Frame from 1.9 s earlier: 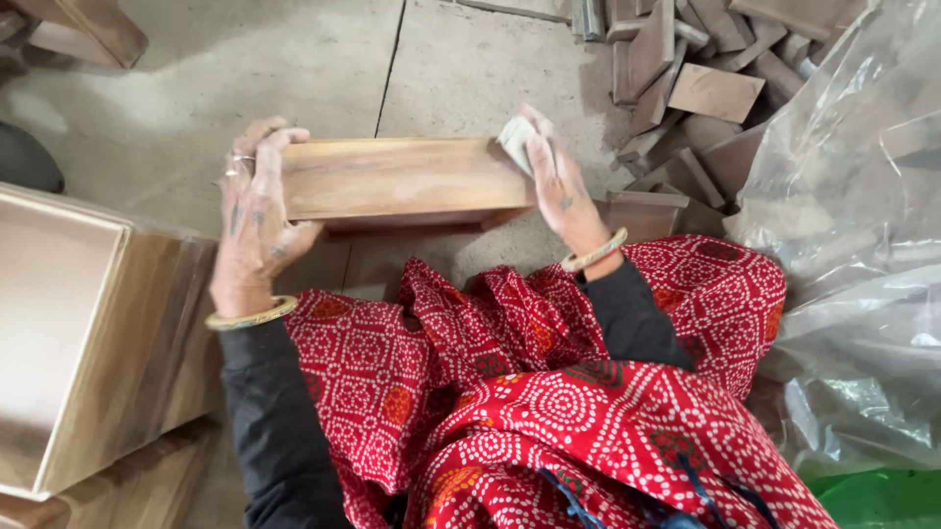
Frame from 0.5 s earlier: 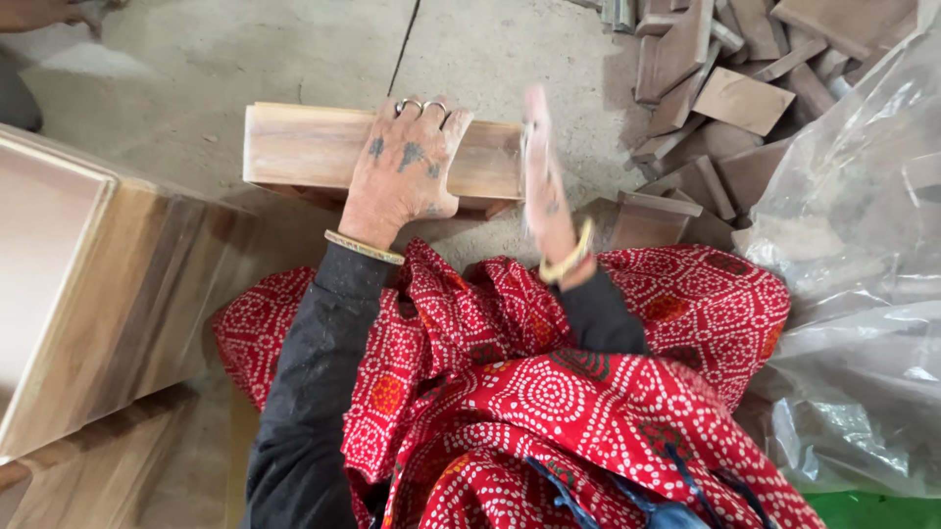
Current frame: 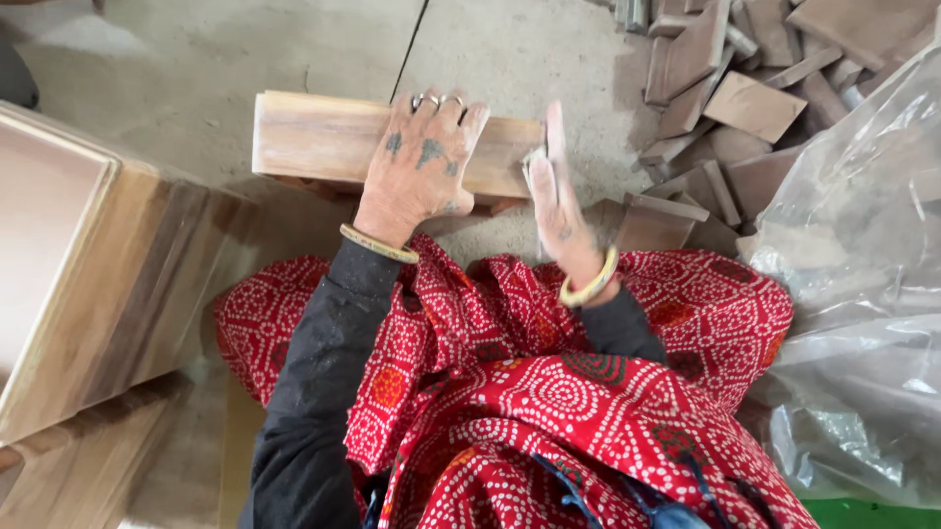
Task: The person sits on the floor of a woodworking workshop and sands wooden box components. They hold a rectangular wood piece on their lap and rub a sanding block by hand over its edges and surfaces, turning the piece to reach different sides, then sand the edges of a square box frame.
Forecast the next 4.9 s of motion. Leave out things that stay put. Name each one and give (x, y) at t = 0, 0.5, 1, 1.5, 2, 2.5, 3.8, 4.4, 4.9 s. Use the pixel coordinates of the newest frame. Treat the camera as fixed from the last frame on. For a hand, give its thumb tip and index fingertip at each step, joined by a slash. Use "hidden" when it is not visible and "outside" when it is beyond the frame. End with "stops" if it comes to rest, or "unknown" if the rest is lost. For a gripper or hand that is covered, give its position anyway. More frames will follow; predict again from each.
shallow square wooden box: (397, 151) (396, 151) (396, 151) (397, 152) (395, 149) (396, 149) (370, 149) (440, 145) (522, 177)
gray sanding block: (535, 170) (533, 151) (533, 197) (532, 199) (536, 198) (540, 198) (517, 162) (525, 138) (445, 132)
left hand: (458, 175)/(478, 101) (460, 185)/(479, 107) (451, 179)/(472, 111) (450, 178)/(472, 108) (447, 175)/(471, 105) (445, 188)/(467, 113) (312, 150)/(272, 104) (393, 153)/(345, 82) (464, 179)/(440, 98)
right hand: (539, 160)/(558, 110) (548, 146)/(557, 96) (560, 127)/(539, 98) (570, 102)/(559, 104) (527, 219)/(542, 175) (543, 195)/(551, 152) (507, 200)/(511, 162) (514, 214)/(521, 140) (467, 256)/(459, 160)

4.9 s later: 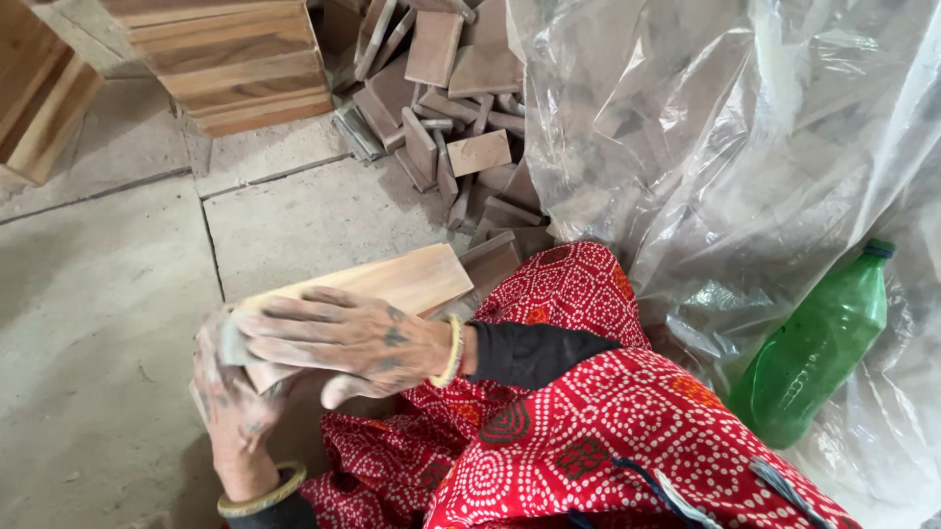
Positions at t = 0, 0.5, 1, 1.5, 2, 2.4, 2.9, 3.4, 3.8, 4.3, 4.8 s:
shallow square wooden box: (350, 313) (356, 312) (353, 317) (329, 314) (302, 347) (317, 338) (346, 303) (335, 298) (327, 298) (349, 300) (327, 325)
gray sanding block: (243, 339) (221, 349) (269, 359) (370, 256) (377, 241) (395, 227) (325, 310) (290, 333) (369, 272) (292, 306) (392, 234)
left hand: (306, 350)/(238, 312) (318, 329)/(290, 289) (329, 363)/(270, 314) (263, 356)/(209, 319) (257, 399)/(169, 383) (285, 400)/(187, 389) (308, 340)/(236, 307) (304, 337)/(221, 307) (285, 344)/(194, 323) (322, 331)/(242, 298) (271, 380)/(192, 357)
right hand: (334, 409)/(271, 348) (319, 403)/(252, 345) (276, 409)/(221, 324) (360, 262)/(347, 207) (371, 246)/(365, 200) (394, 235)/(389, 214) (350, 327)/(329, 297) (340, 337)/(323, 337) (394, 275)/(371, 277) (329, 340)/(285, 283) (420, 253)/(413, 221)

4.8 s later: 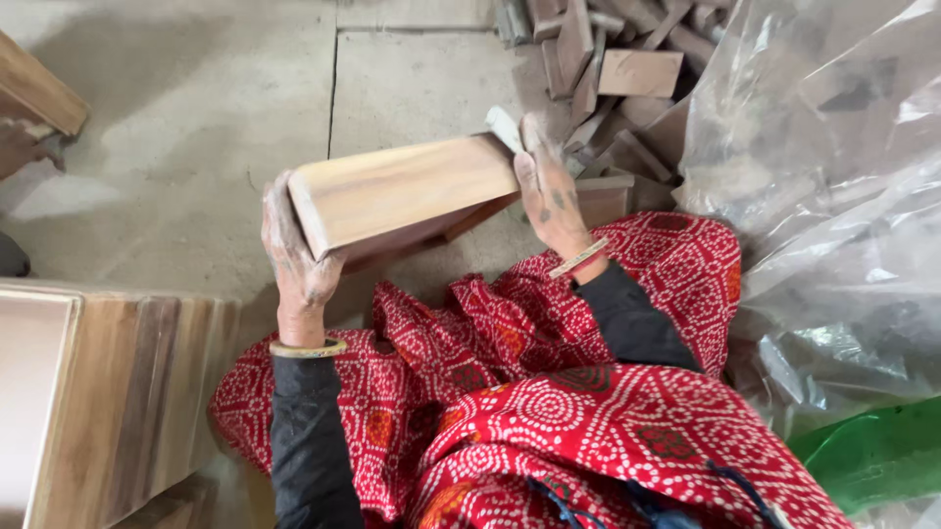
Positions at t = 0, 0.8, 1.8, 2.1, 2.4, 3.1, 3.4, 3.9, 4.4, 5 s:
shallow square wooden box: (412, 198) (314, 265) (376, 224) (363, 210) (355, 215) (351, 212) (344, 216) (344, 212) (343, 210) (348, 201)
gray sanding block: (506, 132) (435, 192) (394, 191) (388, 200) (387, 203) (436, 190) (383, 194) (282, 221) (268, 213) (263, 205)
left hand: (348, 228)/(289, 178) (443, 240)/(398, 181) (432, 235)/(382, 162) (365, 226)/(324, 156) (360, 243)/(318, 169) (327, 219)/(295, 152) (325, 230)/(300, 156) (335, 215)/(306, 152) (348, 219)/(306, 150) (325, 201)/(294, 137)
right hand: (526, 163)/(532, 126) (446, 225)/(441, 178) (415, 257)/(408, 185) (400, 267)/(391, 173) (397, 251)/(383, 156) (448, 218)/(433, 151) (399, 234)/(383, 165) (342, 307)/(311, 214) (310, 247)/(268, 197) (311, 257)/(276, 198)

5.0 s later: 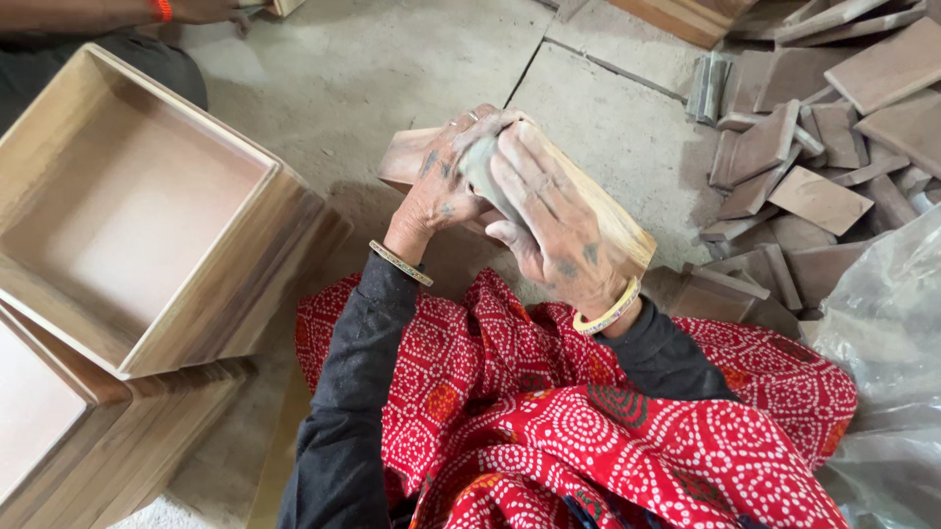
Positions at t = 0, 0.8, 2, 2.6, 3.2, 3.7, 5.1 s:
shallow square wooden box: (522, 194) (511, 199) (506, 197) (498, 219) (495, 224) (502, 228) (569, 221)
gray sanding block: (487, 168) (512, 135) (525, 165) (551, 185) (576, 182) (578, 175) (633, 170)
left hand: (502, 185)/(510, 119) (513, 186)/(516, 121) (489, 217)/(475, 136) (447, 232)/(424, 156) (448, 243)/(418, 174) (455, 264)/(410, 200) (538, 225)/(531, 194)
right hand: (496, 230)/(503, 168) (539, 187)/(523, 145) (528, 164)/(531, 128) (558, 179)/(550, 143) (558, 182)/(549, 158) (591, 173)/(607, 137) (648, 173)/(667, 147)

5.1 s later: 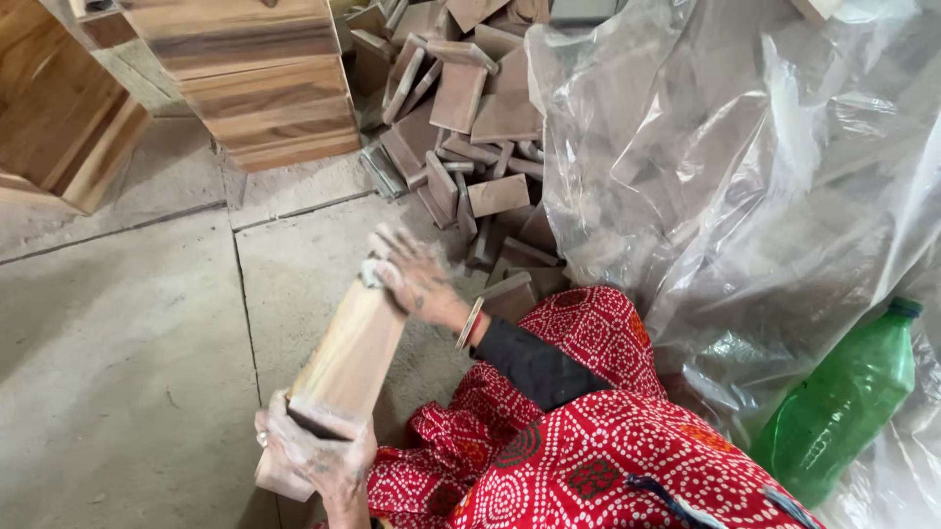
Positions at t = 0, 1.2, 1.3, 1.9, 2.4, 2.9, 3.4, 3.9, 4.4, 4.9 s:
shallow square wooden box: (341, 375) (317, 351) (320, 342) (320, 345) (326, 350) (344, 360) (340, 369) (353, 347) (320, 369) (332, 346)
gray sanding block: (373, 273) (371, 291) (349, 316) (357, 300) (351, 335) (339, 324) (334, 328) (315, 398) (371, 263) (343, 320)
left hand: (321, 401)/(288, 390) (292, 405)/(225, 393) (295, 399)/(225, 385) (307, 385)/(222, 372) (335, 393)/(263, 371) (340, 386)/(300, 356) (356, 409)/(287, 380) (352, 417)/(307, 391) (289, 430)/(221, 411) (301, 404)/(244, 383)
right hand: (382, 269)/(382, 237) (354, 277)/(325, 248) (323, 322)/(290, 280) (341, 294)/(317, 271) (324, 313)/(294, 266) (306, 306)/(275, 260) (302, 307)/(273, 268) (291, 384)/(254, 330) (366, 242)/(351, 213) (334, 311)/(312, 284)

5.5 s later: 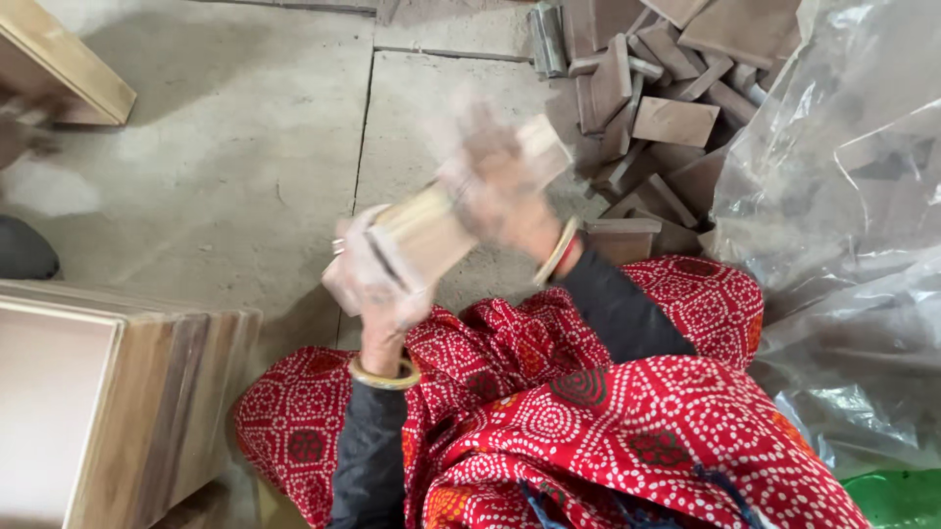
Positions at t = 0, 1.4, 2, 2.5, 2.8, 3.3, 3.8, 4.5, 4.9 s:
shallow square wooden box: (448, 217) (447, 206) (418, 233) (419, 274) (425, 250) (427, 233) (416, 258) (421, 231) (414, 222)
gray sanding block: (457, 187) (570, 172) (531, 215) hidden hidden hidden hidden (495, 176) (440, 197)
left hand: (427, 251)/(381, 210) (389, 268)/(365, 224) (479, 251)/(455, 162) (468, 299)/(444, 222) (418, 247)/(389, 193) (400, 273)/(340, 203) (376, 287)/(337, 224) (364, 274)/(301, 212) (380, 257)/(321, 195)
right hand: (447, 171)/(462, 111) (582, 161)/(557, 128) (541, 220)/(522, 148) (480, 191)/(466, 137) (396, 254)/(370, 180) (361, 259)/(320, 183) (421, 182)/(402, 130) (484, 151)/(479, 101) (432, 196)/(448, 128)

